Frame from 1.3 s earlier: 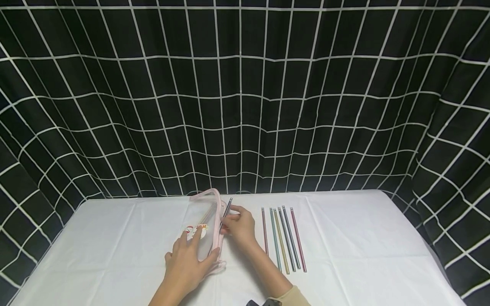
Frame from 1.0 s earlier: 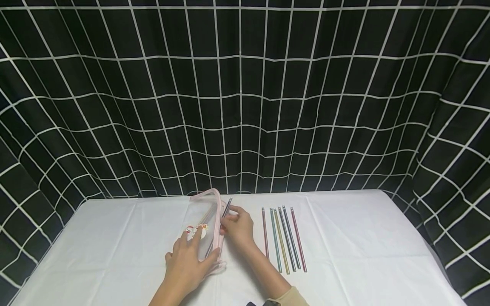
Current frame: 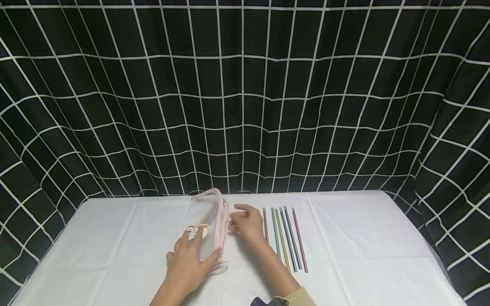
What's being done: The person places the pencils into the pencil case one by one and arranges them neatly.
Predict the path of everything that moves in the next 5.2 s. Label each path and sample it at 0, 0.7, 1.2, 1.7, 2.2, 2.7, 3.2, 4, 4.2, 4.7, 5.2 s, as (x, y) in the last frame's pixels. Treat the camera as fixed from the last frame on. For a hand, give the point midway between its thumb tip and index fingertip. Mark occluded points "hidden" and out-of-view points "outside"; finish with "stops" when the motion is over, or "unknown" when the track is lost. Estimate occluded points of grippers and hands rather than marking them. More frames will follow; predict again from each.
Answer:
red pencil: (266, 238) (266, 238) (266, 238) (267, 239) (263, 239) (262, 239) (261, 239) (257, 236) (257, 235) (254, 231) (248, 229)
right hand: (246, 206) (261, 201) (273, 200) (272, 205) (270, 211) (267, 215) (267, 216) (267, 214) (267, 214) (265, 209) (261, 206)

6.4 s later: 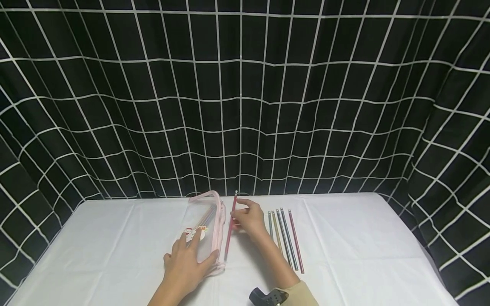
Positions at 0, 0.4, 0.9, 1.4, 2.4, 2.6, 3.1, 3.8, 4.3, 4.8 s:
red pencil: (231, 224) (226, 223) (218, 228) (215, 229) (208, 228) (207, 227) (205, 228) (202, 228) (198, 228) (195, 228)
right hand: (246, 203) (243, 202) (238, 206) (236, 208) (240, 197) (239, 194) (235, 196) (236, 187) (234, 184) (233, 183)

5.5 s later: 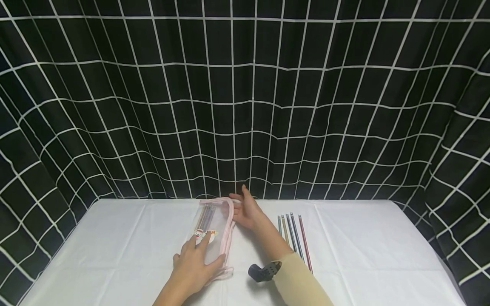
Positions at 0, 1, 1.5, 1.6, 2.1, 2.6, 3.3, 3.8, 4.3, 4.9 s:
teal pencil: (281, 235) (281, 235) (281, 235) (281, 235) (281, 235) (282, 250) (279, 250) (276, 251) stops
right hand: (247, 187) (271, 195) (286, 200) (286, 200) (287, 204) (286, 210) (282, 216) (279, 224) stops

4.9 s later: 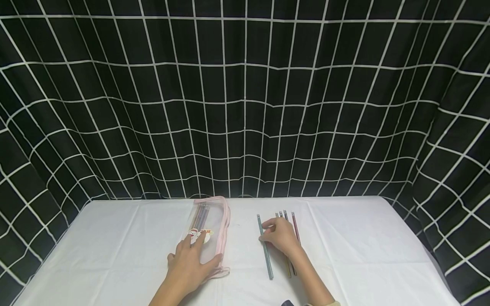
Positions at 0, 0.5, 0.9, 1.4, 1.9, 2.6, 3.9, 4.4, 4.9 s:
teal pencil: (265, 246) (264, 246) (263, 243) (261, 239) (249, 232) (238, 224) (229, 226) (223, 229) (220, 232)
right hand: (271, 224) (271, 224) (270, 221) (268, 217) (259, 212) (250, 205) (246, 207) (243, 209) (238, 212)

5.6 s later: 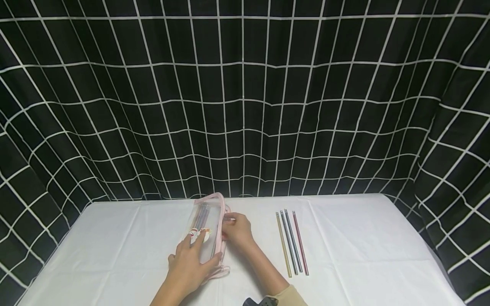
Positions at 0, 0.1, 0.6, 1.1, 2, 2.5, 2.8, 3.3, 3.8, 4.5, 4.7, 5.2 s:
yellow pencil: (283, 244) (283, 244) (283, 244) (283, 244) (283, 244) (283, 244) (283, 244) (280, 245) (278, 246) (274, 247) stops
right hand: (236, 215) (236, 215) (243, 212) (252, 207) (267, 203) (275, 202) (281, 203) (286, 207) (281, 212) (277, 221) stops

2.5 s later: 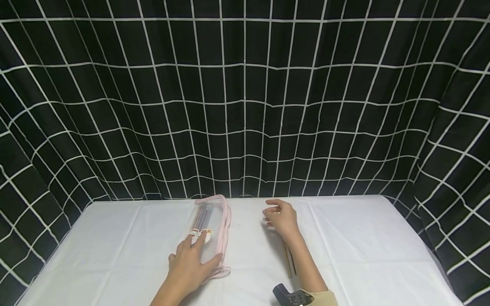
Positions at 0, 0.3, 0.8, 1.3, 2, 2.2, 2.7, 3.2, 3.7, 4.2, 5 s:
yellow pencil: (287, 252) (287, 252) (283, 244) (280, 245) (276, 246) (274, 245) (272, 247) (269, 247) (267, 247) (263, 247) (257, 243)
right hand: (275, 202) (281, 203) (286, 207) (282, 213) (277, 221) (276, 223) (277, 223) (273, 224) (272, 223) (268, 222) (263, 217)

